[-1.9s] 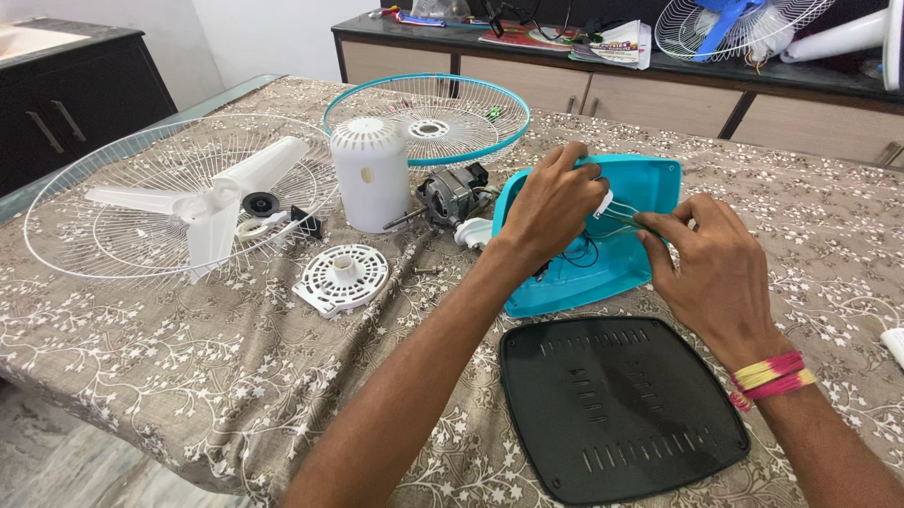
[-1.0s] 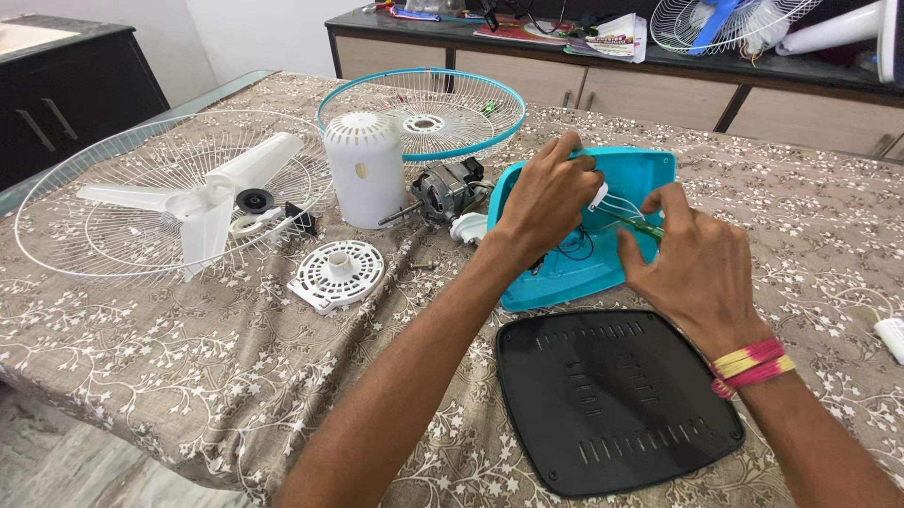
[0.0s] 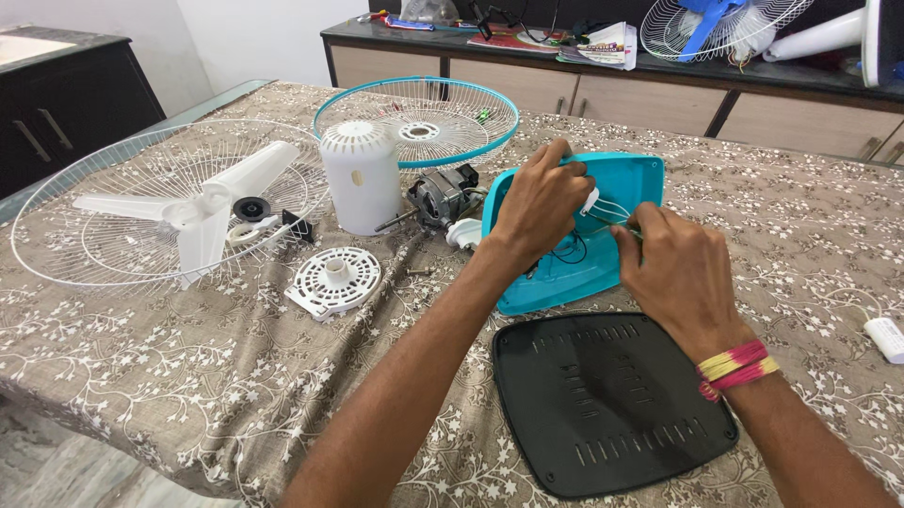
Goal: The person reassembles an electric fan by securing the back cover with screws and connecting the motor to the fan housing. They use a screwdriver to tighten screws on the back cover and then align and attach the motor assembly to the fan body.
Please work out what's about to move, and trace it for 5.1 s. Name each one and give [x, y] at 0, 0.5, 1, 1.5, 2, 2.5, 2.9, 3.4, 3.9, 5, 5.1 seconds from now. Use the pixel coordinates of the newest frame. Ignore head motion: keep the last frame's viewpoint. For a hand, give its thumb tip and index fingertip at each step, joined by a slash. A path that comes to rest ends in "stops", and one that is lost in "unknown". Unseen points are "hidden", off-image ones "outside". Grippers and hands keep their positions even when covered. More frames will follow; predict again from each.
green-handled screwdriver: [631, 230] [612, 228] [604, 225] [605, 223] [598, 219] [590, 223] [583, 231] [588, 227] [603, 232] [639, 216] [641, 216]
left hand: [561, 194]/[574, 196] [562, 194]/[574, 196] [560, 193]/[572, 194] [576, 197]/[620, 171] [569, 191]/[562, 168] [572, 196]/[558, 171] [572, 194]/[560, 170] [570, 196]/[564, 171] [572, 202]/[560, 170] [588, 221]/[566, 178] [591, 225]/[564, 179]
right hand: [613, 228]/[637, 233] [616, 230]/[634, 225] [614, 236]/[628, 229] [617, 232]/[624, 222] [615, 231]/[618, 220] [617, 223]/[614, 213] [604, 235]/[626, 237] [611, 223]/[626, 243] [615, 223]/[608, 244] [605, 240]/[615, 180] [600, 234]/[619, 186]

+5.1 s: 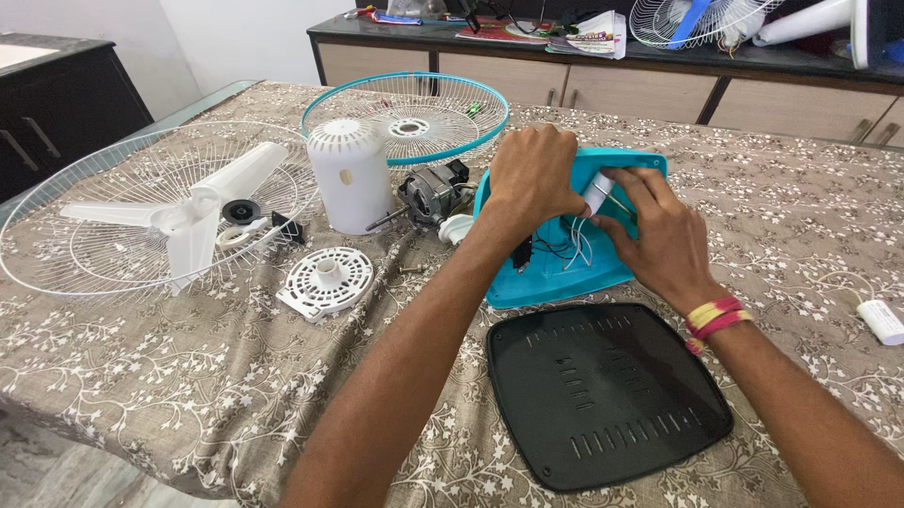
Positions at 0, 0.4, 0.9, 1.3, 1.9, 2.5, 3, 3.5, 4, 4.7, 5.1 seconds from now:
teal fan base housing: [571, 230] [571, 229] [571, 230] [579, 220] [579, 220] [579, 220] [579, 220] [579, 220] [542, 151] [543, 150] [585, 158]
black base cover plate: [606, 394] [606, 394] [606, 394] [606, 394] [606, 394] [624, 392] [638, 259] [578, 238] [575, 231] [572, 229] [583, 250]
green-handled screwdriver: [621, 207] [620, 216] [646, 231] [723, 300] [725, 311] [727, 328] stops
left hand: [581, 217]/[553, 171] [579, 210]/[547, 170] [584, 220]/[550, 173] [575, 171]/[551, 136] [472, 221]/[464, 222] [536, 309]/[529, 298] [543, 297]/[546, 263] [505, 239]/[486, 202] [505, 238]/[484, 196] [495, 227]/[486, 215] [491, 232]/[490, 215]
right hand: [591, 225]/[608, 177] [584, 223]/[611, 188] [616, 230]/[645, 213] [684, 292]/[695, 292] [655, 313]/[664, 306] [673, 304]/[671, 295] [726, 263]/[705, 259] [659, 235]/[666, 227] [659, 225]/[665, 208] [650, 237]/[642, 217] [695, 211]/[658, 207]

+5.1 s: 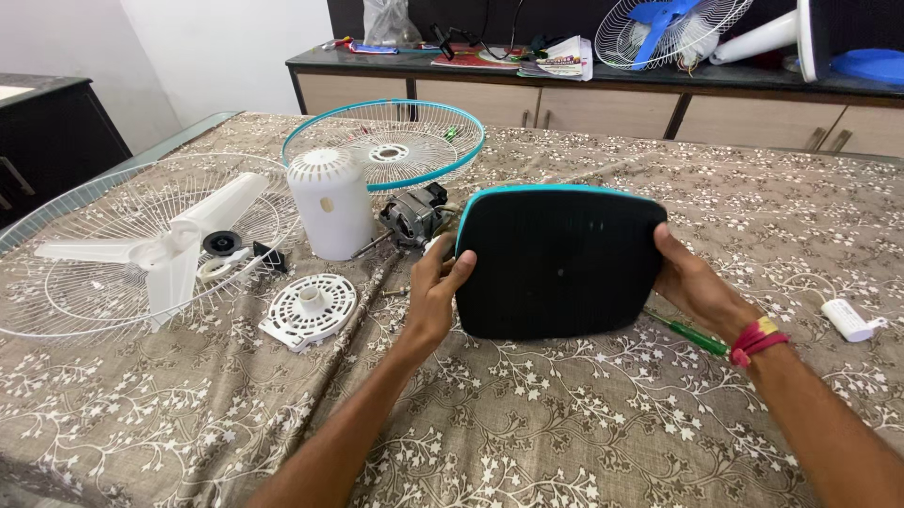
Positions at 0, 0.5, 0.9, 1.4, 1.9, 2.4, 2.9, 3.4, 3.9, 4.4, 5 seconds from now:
teal fan base housing: [544, 188] [540, 202] [542, 200] [542, 198] [503, 200] [519, 199] stops
black base cover plate: [559, 267] [548, 286] [548, 285] [544, 281] [542, 274] [548, 276] [546, 277] [544, 279] [543, 283] [542, 274] [542, 273]
left hand: [471, 253]/[471, 237] [467, 245]/[467, 258] [465, 245]/[459, 251] [457, 244]/[446, 250] [456, 242]/[450, 267] [463, 247]/[458, 257] [462, 246]/[459, 256] [467, 238]/[460, 248] [466, 238]/[463, 257] [465, 233]/[455, 251] [508, 270]/[468, 231]
right hand: [663, 225]/[630, 222] [649, 211]/[637, 200] [625, 265]/[655, 283] [631, 274]/[651, 267] [629, 260]/[645, 243] [652, 213]/[615, 211] [646, 193]/[638, 241] [644, 193]/[648, 243] [617, 199]/[621, 232] [585, 283]/[590, 235] [583, 299]/[600, 242]

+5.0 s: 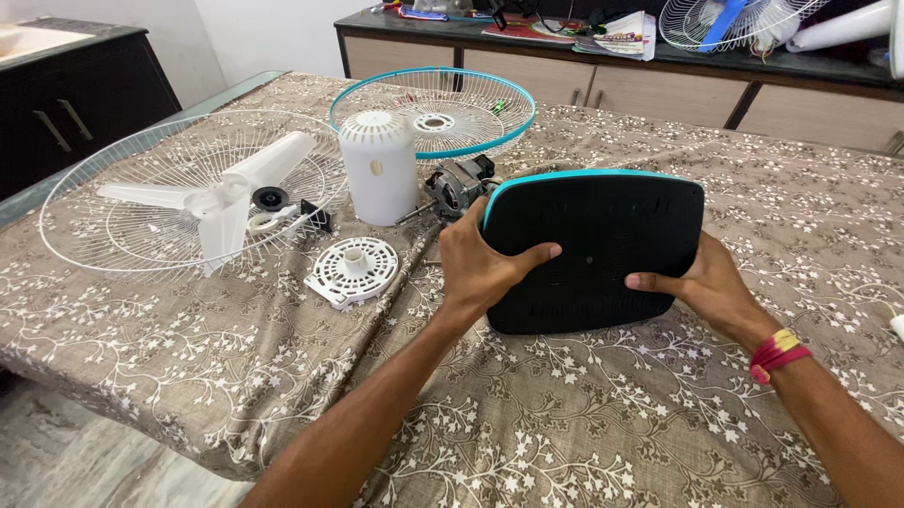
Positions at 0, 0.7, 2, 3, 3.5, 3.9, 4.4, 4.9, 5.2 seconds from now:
teal fan base housing: [572, 174] [580, 160] [579, 160] [565, 163] [550, 169] [571, 163] stops
black base cover plate: [590, 257] [603, 241] [598, 241] [603, 238] [605, 242] [599, 242] [600, 244] [595, 246] [594, 248]
green-handled screwdriver: [780, 335] [780, 335] [780, 335] [780, 335] [780, 335] [780, 335] [706, 318] [649, 237] [554, 226]
small metal screw: hidden hidden [507, 229] [531, 193] [529, 196] stops
left hand: [560, 249]/[519, 206] [499, 241]/[499, 208] [504, 238]/[502, 222] [524, 223]/[513, 178] [524, 224]/[518, 174] [521, 227]/[516, 180] [522, 210]/[518, 181] [514, 206]/[516, 195] [520, 205]/[519, 184]
right hand: [630, 288]/[652, 231] [640, 269]/[660, 224] [661, 207]/[673, 194] [532, 198]/[536, 189] [528, 201]/[538, 196] [519, 193]/[548, 216] [719, 328]/[734, 311] [650, 243]/[658, 231] [573, 235]/[576, 216]

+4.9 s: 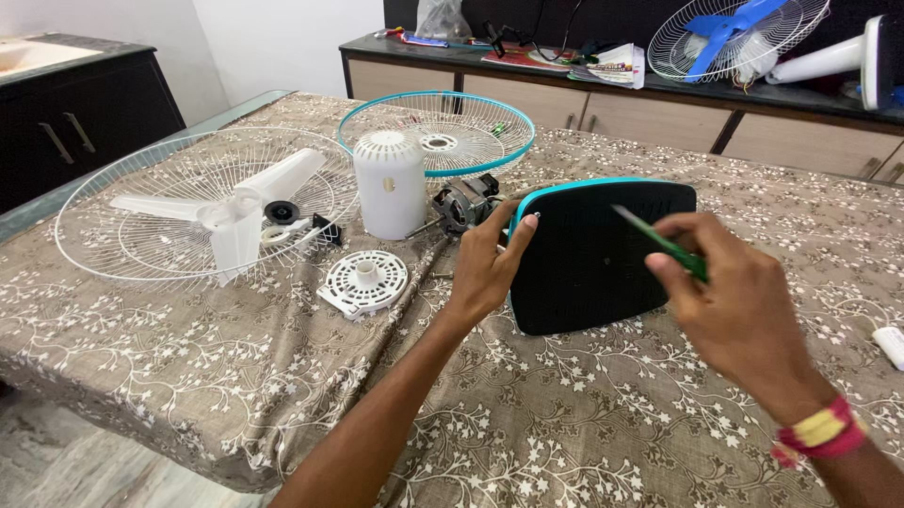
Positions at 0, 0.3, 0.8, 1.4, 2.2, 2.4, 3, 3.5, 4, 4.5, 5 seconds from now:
green-handled screwdriver: [668, 247] [589, 234] [577, 237] [565, 240] [552, 238] [541, 239] [543, 237] [549, 232] [534, 232] [534, 233] [614, 301]
left hand: [530, 220]/[529, 209] [539, 218]/[535, 199] [539, 218]/[537, 200] [538, 220]/[536, 213] [553, 236]/[534, 205] [555, 250]/[530, 201] [557, 251]/[523, 209] [558, 249]/[526, 207] [549, 252]/[521, 209] [545, 251]/[517, 214] [559, 298]/[523, 207]
right hand: [662, 254]/[668, 244] [592, 246]/[594, 228] [581, 248]/[583, 231] [561, 249]/[585, 226] [559, 251]/[591, 254] [587, 252]/[582, 235] [561, 232]/[561, 252] [575, 245]/[586, 230] [569, 240]/[586, 250] [549, 235]/[552, 234] [586, 260]/[606, 297]

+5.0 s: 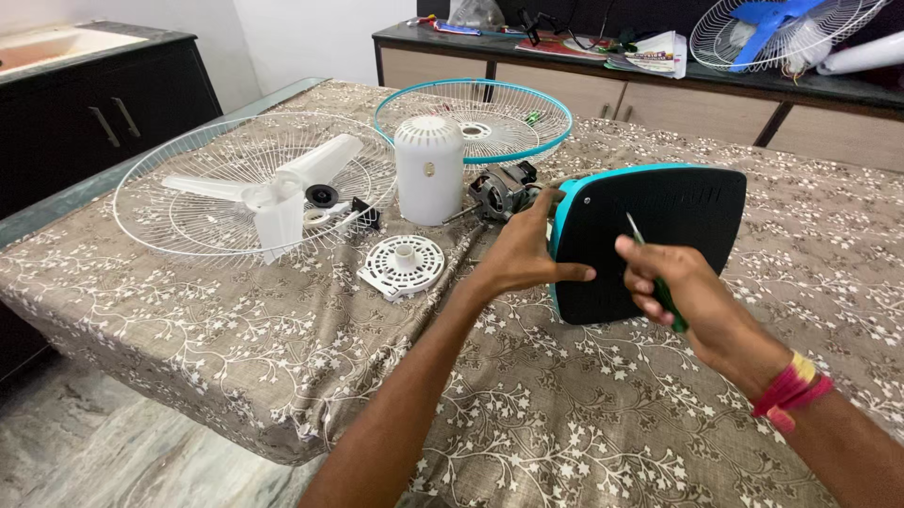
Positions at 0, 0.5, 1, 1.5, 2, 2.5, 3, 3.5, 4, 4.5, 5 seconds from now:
teal fan base housing: [621, 171] [595, 172] stops
green-handled screwdriver: [658, 282] [657, 358] [646, 362] [633, 367] [633, 367] hidden hidden hidden hidden hidden [635, 348]
small metal screw: hidden hidden [486, 274] [615, 281] [594, 313] [577, 312] stops
left hand: [595, 282]/[562, 190] [474, 272]/[480, 270] [483, 267]/[483, 263] [614, 278]/[600, 275] [565, 277]/[519, 271] [564, 292]/[549, 272] [567, 289]/[554, 277] [586, 283]/[563, 272] [587, 284]/[564, 276] [574, 306]/[567, 219] [590, 292]/[570, 288]
right hand: [627, 244]/[645, 282] [621, 361]/[643, 355] [624, 354]/[634, 346] [611, 306]/[625, 274] [607, 316]/[597, 300] [586, 319]/[580, 311] [582, 318]/[578, 312] [579, 318]/[591, 314] [587, 309]/[602, 322] [631, 358]/[641, 359] [624, 344]/[632, 346]

